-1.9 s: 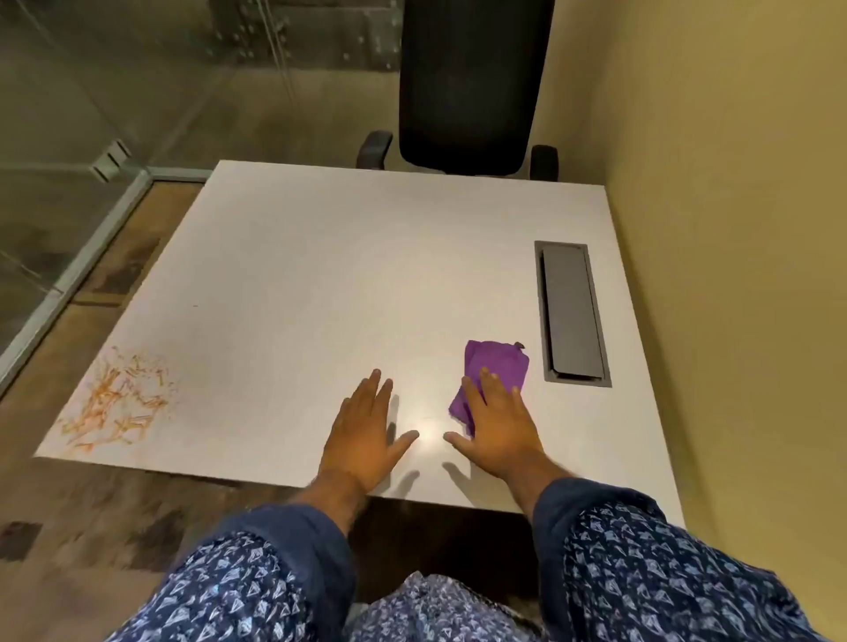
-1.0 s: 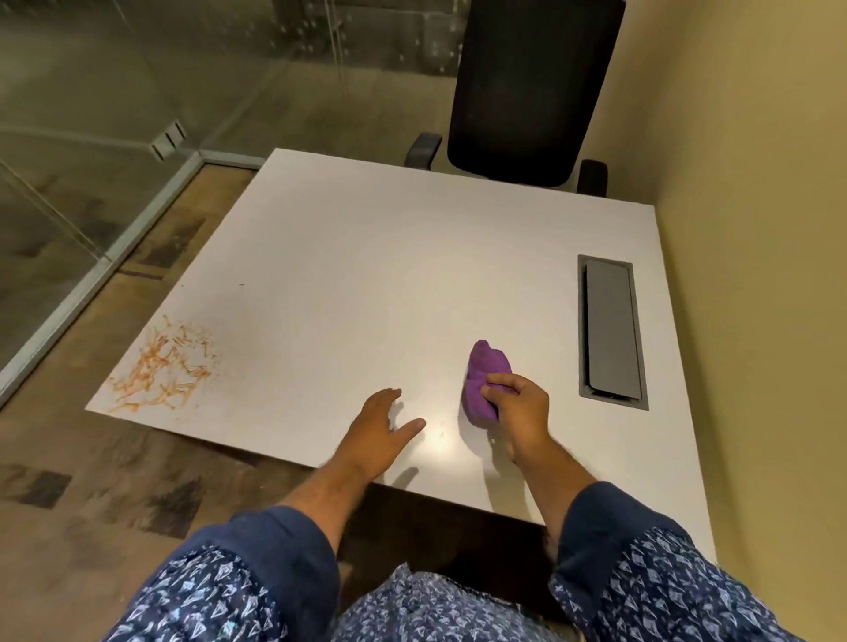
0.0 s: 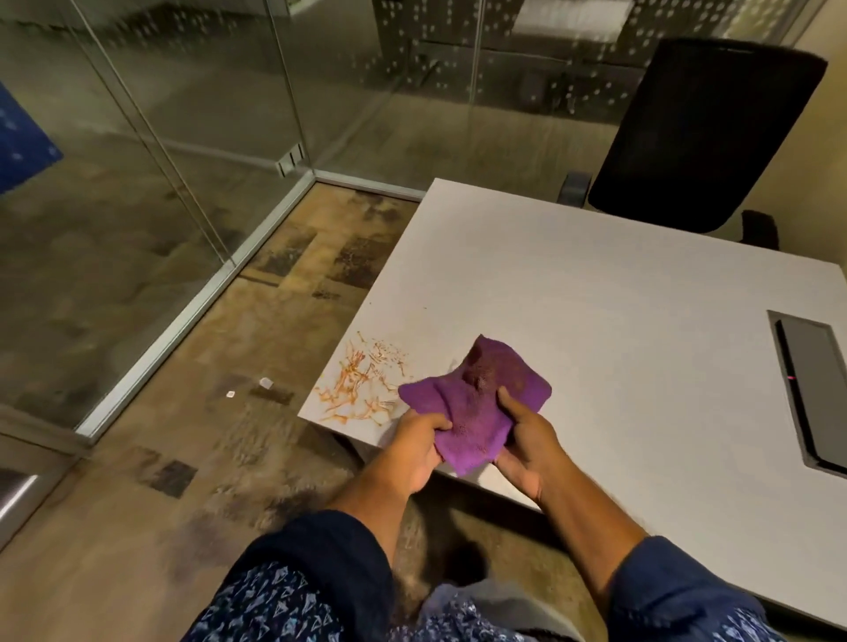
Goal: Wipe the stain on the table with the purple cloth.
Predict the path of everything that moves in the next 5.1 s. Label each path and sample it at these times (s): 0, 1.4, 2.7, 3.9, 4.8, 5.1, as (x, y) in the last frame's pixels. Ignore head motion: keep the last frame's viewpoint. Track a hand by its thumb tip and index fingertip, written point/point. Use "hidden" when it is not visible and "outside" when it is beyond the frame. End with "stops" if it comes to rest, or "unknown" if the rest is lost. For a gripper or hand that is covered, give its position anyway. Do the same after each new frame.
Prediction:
purple cloth: (475, 401) (461, 397) (364, 374) (348, 375) (409, 388) (388, 377)
left hand: (452, 426)/(451, 405) (397, 315)/(416, 304) (397, 308)/(417, 306) (397, 313)/(418, 310) stops
right hand: (491, 391)/(477, 391) (422, 410)/(457, 406) (333, 371)/(364, 368) (318, 388)/(345, 378) (416, 394)/(429, 390) (411, 401)/(408, 376)

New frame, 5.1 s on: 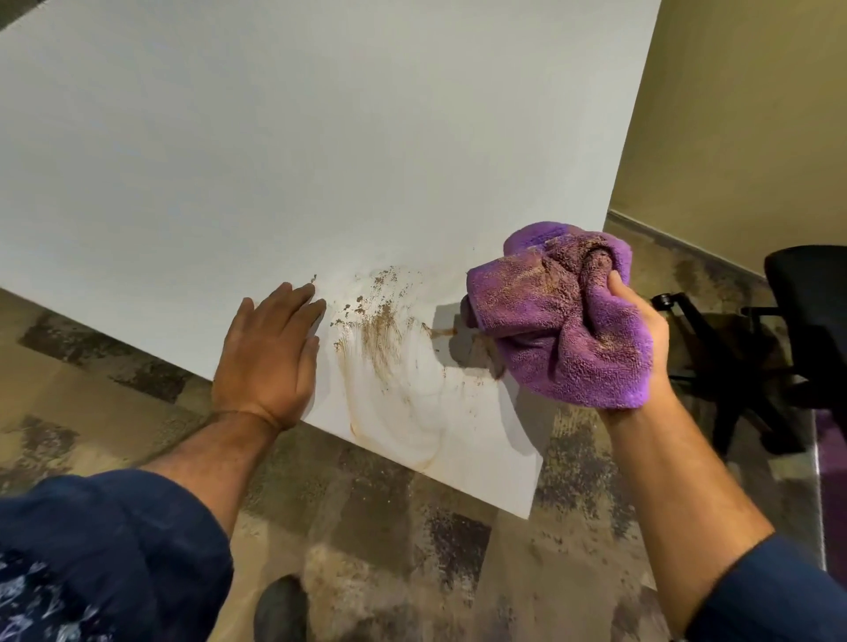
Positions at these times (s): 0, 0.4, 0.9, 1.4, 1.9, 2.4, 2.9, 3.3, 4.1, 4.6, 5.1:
purple cloth: (562, 314) (578, 279) (485, 286) (437, 396) (472, 303) (415, 365) (408, 334) (388, 408) (514, 329) (435, 444) (521, 255)
left hand: (307, 334)/(315, 303) (307, 335)/(314, 303) (307, 335)/(315, 302) (307, 335)/(316, 300) (278, 323)/(286, 289) (274, 326)/(284, 291) (274, 325)/(283, 291) (271, 326)/(284, 292) (299, 320)/(302, 289) stops
right hand: (606, 277)/(580, 269) (611, 242)/(605, 228) (472, 296)/(482, 261) (419, 426)/(417, 381) (463, 287)/(462, 271) (375, 369)/(351, 335) (389, 315)/(385, 294) (338, 407)/(319, 380) (487, 340)/(499, 303) (444, 460)/(425, 440) (494, 265)/(500, 238)

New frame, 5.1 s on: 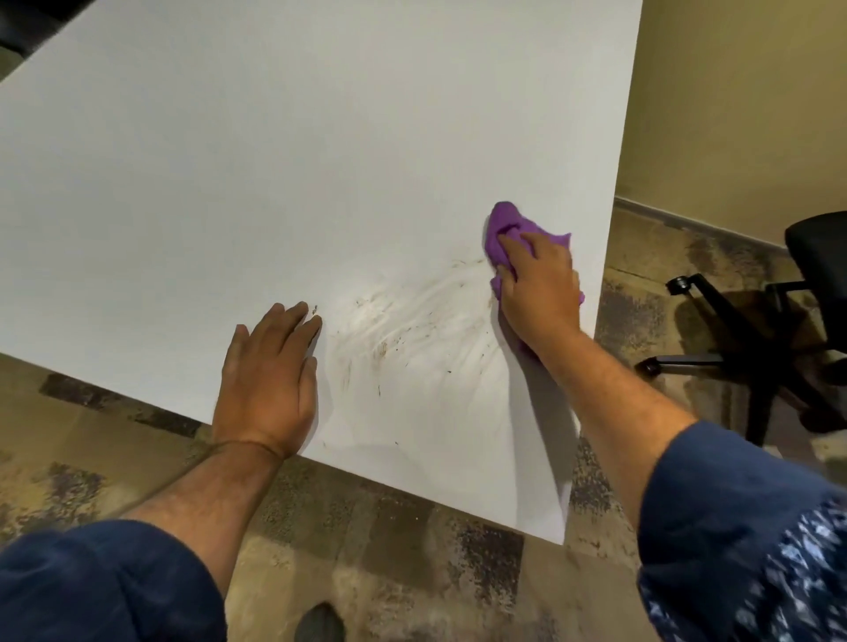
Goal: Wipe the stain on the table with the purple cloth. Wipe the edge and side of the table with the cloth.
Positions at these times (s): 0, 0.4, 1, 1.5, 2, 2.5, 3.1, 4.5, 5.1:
purple cloth: (527, 262) (403, 413) (564, 307) (387, 363) (401, 489) (403, 449) (390, 401) (543, 597) (497, 571)
left hand: (302, 358)/(309, 320) (287, 364)/(302, 317) (294, 358)/(308, 329) (292, 364)/(309, 328) (302, 399)/(308, 351) (300, 402)/(310, 355) (307, 401)/(315, 350) (471, 505)/(513, 480) (526, 524)/(567, 526)
right hand: (499, 275)/(503, 246) (379, 451)/(362, 402) (532, 311)/(549, 280) (361, 393)/(350, 361) (419, 494)/(409, 451) (388, 491)/(377, 454) (366, 430)/(363, 392) (591, 605)/(613, 587) (508, 585)/(548, 589)

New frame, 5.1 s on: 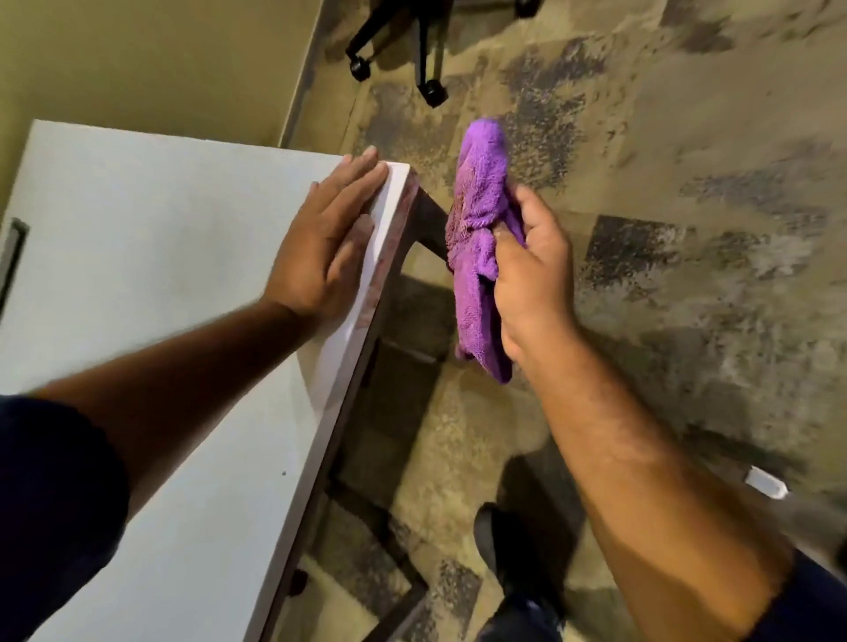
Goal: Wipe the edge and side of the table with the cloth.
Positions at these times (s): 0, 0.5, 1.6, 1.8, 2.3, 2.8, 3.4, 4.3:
purple cloth: (480, 245) (405, 236) (441, 260) (458, 173) (361, 140) (350, 113) (338, 109) (289, 161)
left hand: (368, 211)/(383, 165) (355, 221)/(370, 185) (296, 180)/(254, 187) (291, 176)/(249, 182) (283, 176)/(243, 186) (272, 176)/(253, 190) (236, 164)/(201, 177) (237, 174)/(205, 190)
right hand: (491, 231)/(493, 185) (415, 280)/(393, 245) (455, 216)/(447, 189) (482, 111)/(458, 93) (320, 103)/(312, 111) (329, 87)/(314, 95) (338, 97)/(320, 99) (318, 156)/(288, 160)

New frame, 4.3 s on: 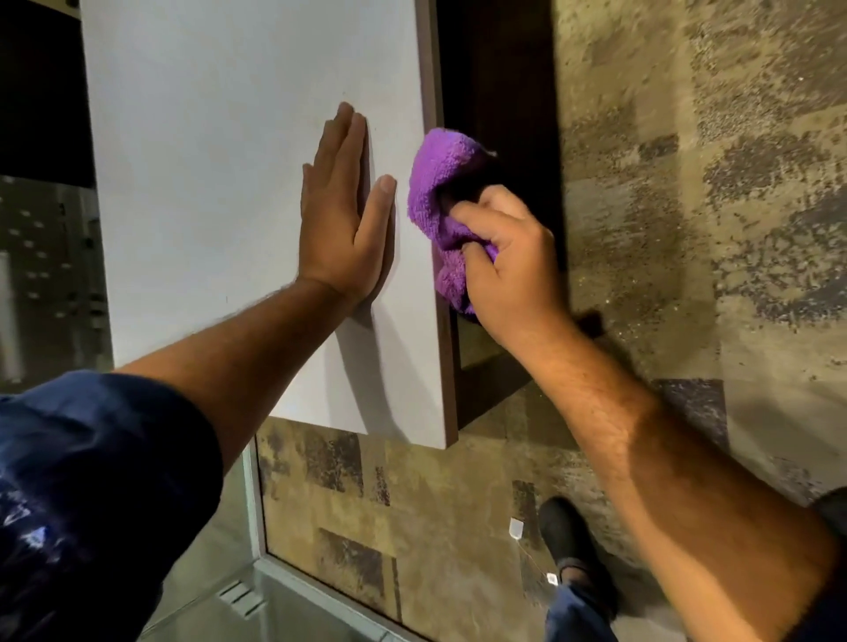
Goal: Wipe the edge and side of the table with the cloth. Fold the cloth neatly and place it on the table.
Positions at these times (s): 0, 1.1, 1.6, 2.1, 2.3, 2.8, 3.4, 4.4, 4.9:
purple cloth: (447, 212) (508, 231) (427, 272) (263, 84) (314, 119) (337, 354) (309, 69) outside hidden
left hand: (385, 175)/(356, 122) (384, 258)/(357, 208) (379, 262)/(356, 214) (372, 254)/(350, 206) (358, 264)/(351, 231) (296, 433)/(252, 404) (429, 394)/(393, 379) outside unknown
right hand: (476, 243)/(450, 207) (536, 254)/(508, 213) (453, 288)/(426, 276) (272, 122)/(250, 71) (325, 168)/(305, 136) (348, 400)/(326, 397) (357, 100)/(314, 93) outside unknown

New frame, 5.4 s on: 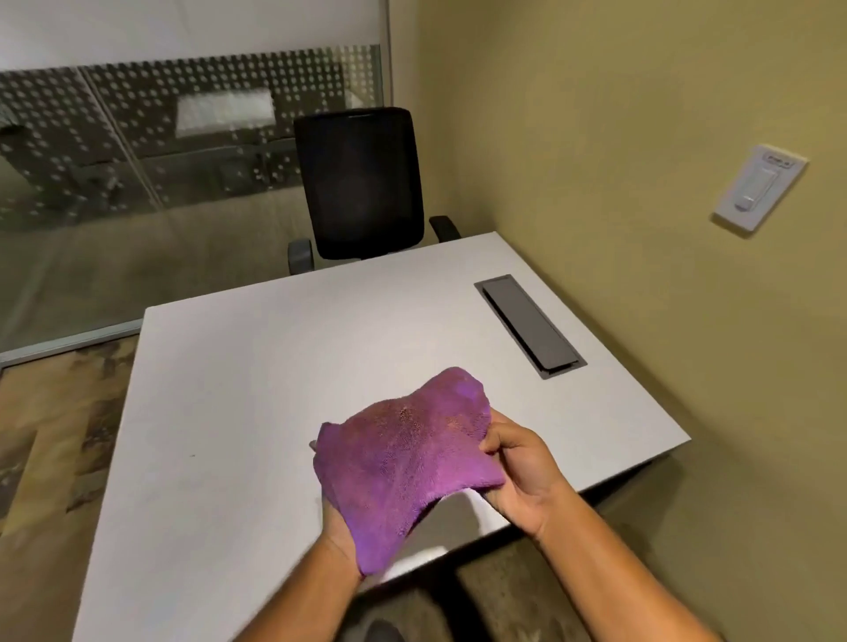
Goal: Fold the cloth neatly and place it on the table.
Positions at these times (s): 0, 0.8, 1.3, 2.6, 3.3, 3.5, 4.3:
purple cloth: (401, 457) (417, 369) (484, 332) (486, 361) (480, 313) (483, 304) (439, 336)
left hand: (341, 428)/(393, 425) (397, 346)/(405, 351) (494, 307)/(482, 320) (455, 302)/(483, 291) (468, 281)/(457, 232) (490, 271)/(473, 213) (382, 377)/(349, 321)
right hand: (479, 453)/(447, 412) (471, 342)/(453, 344) (494, 342)/(472, 348) (513, 351)/(507, 352) (564, 317)/(548, 315) (538, 287)/(540, 277) (509, 292)/(512, 301)

